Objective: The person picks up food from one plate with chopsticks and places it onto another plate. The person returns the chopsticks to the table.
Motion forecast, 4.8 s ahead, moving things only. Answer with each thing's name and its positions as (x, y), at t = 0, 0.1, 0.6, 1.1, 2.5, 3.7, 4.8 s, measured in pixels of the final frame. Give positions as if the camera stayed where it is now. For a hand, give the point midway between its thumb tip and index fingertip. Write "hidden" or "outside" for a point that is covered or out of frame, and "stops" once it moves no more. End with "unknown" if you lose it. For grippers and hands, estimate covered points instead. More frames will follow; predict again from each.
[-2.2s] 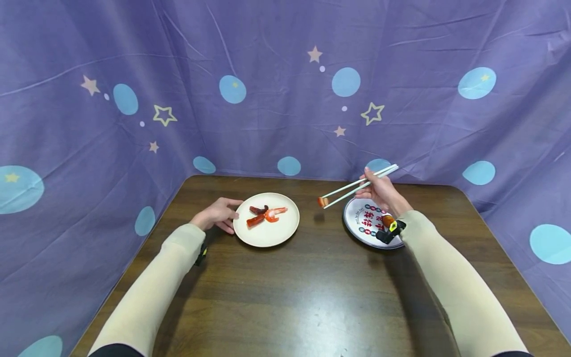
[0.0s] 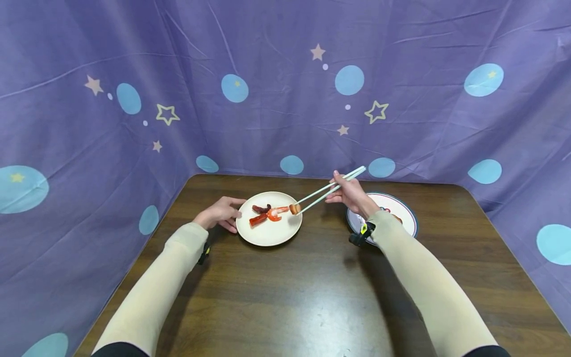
pale green chopsticks: (330, 190) (329, 190) (322, 194) (317, 197) (301, 204) (297, 204) (302, 197)
striped pork belly piece: (295, 209) (294, 209) (289, 215) (284, 219) (270, 227) (265, 228) (263, 228)
right hand: (326, 177) (325, 178) (318, 182) (313, 185) (296, 191) (290, 191) (294, 186)

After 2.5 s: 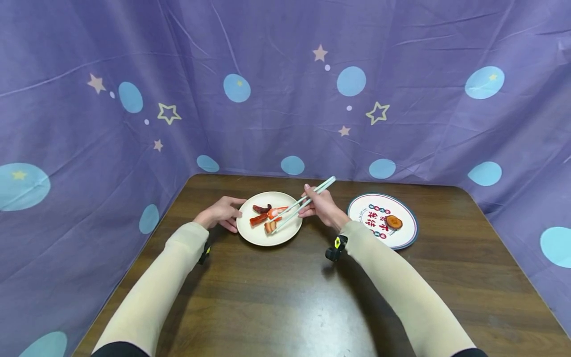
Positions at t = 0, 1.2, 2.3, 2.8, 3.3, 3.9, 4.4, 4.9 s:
pale green chopsticks: (302, 204) (297, 204) (303, 197) (312, 194) (319, 194) (328, 196) (338, 195) (347, 196)
right hand: (297, 191) (291, 191) (295, 186) (305, 184) (313, 184) (323, 184) (332, 185) (342, 185)

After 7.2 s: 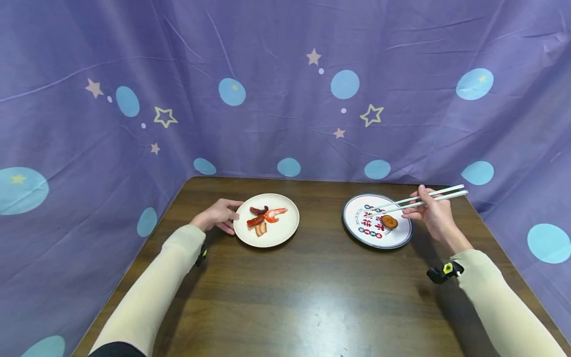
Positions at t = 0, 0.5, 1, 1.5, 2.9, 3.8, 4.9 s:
pale green chopsticks: (418, 200) (433, 207) (439, 210) (441, 213) (436, 213) (431, 209) (416, 198)
round orange-brown food piece: (389, 222) (389, 222) (389, 222) (389, 222) (386, 220) (383, 218) (372, 211)
right hand: (410, 191) (427, 198) (433, 200) (436, 203) (430, 203) (426, 200) (411, 189)

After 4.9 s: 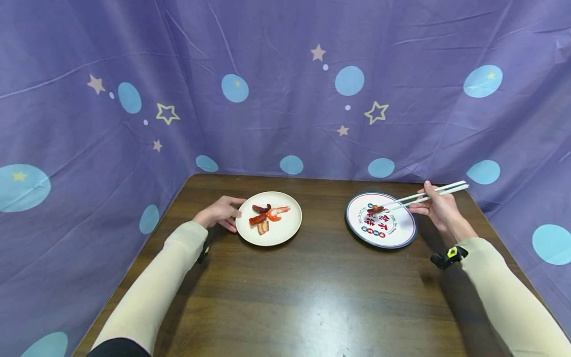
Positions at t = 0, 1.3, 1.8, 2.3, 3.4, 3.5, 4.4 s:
pale green chopsticks: (421, 197) (409, 185) (401, 183) (389, 181) (362, 184) (359, 185) (338, 186)
round orange-brown food piece: (376, 210) (368, 202) (360, 200) (350, 199) (326, 204) (324, 204) (305, 206)
right hand: (416, 188) (402, 176) (395, 174) (382, 172) (357, 173) (355, 174) (335, 175)

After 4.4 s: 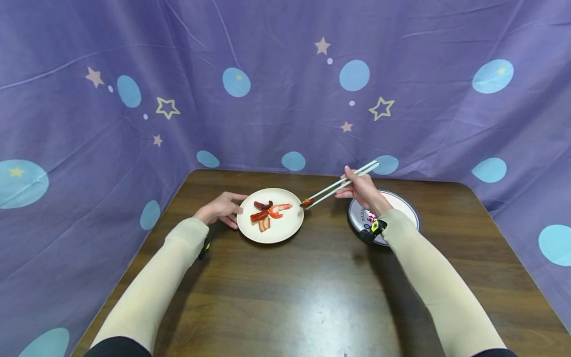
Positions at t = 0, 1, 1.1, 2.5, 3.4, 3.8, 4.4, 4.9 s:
pale green chopsticks: (341, 183) (320, 193) (318, 193) (314, 198) (325, 196) (342, 195) (356, 198) (358, 203)
round orange-brown food piece: (307, 203) (285, 213) (284, 214) (279, 223) stops
right hand: (338, 173) (316, 182) (313, 183) (307, 187) (319, 185) (333, 185) (345, 190) (344, 197)

